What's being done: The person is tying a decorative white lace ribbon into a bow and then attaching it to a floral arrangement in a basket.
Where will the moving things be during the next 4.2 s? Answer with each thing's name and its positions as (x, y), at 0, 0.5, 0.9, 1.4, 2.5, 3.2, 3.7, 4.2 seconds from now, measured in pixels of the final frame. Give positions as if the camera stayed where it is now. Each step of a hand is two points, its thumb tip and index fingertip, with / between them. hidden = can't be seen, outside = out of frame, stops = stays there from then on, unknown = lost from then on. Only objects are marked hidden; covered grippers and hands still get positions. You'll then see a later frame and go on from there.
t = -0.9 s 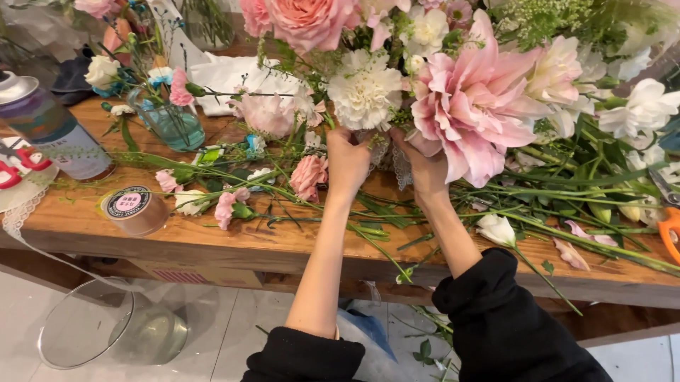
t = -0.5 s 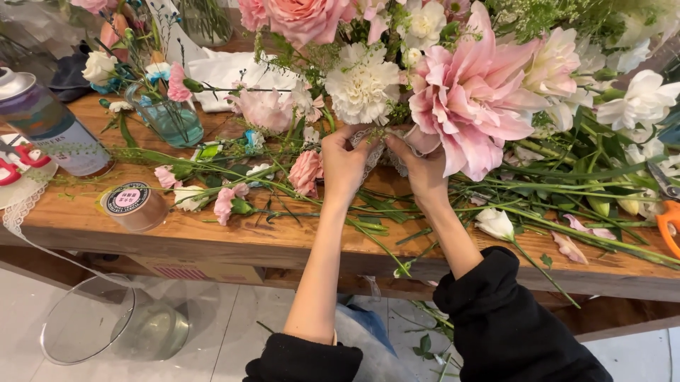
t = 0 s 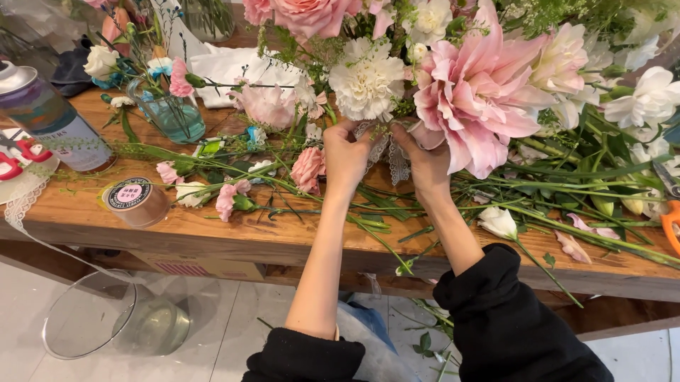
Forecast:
left hand: (376, 129)/(375, 117) (359, 122)/(350, 108) (372, 129)/(366, 115) (379, 137)/(379, 125) (341, 104)/(321, 84) (320, 67)/(332, 62) (336, 67)/(329, 58) (345, 97)/(336, 89)
right hand: (390, 126)/(409, 114) (383, 116)/(411, 105) (385, 121)/(421, 105) (396, 127)/(417, 116) (381, 119)/(427, 99) (391, 116)/(419, 107) (380, 130)/(409, 119) (394, 128)/(408, 133)

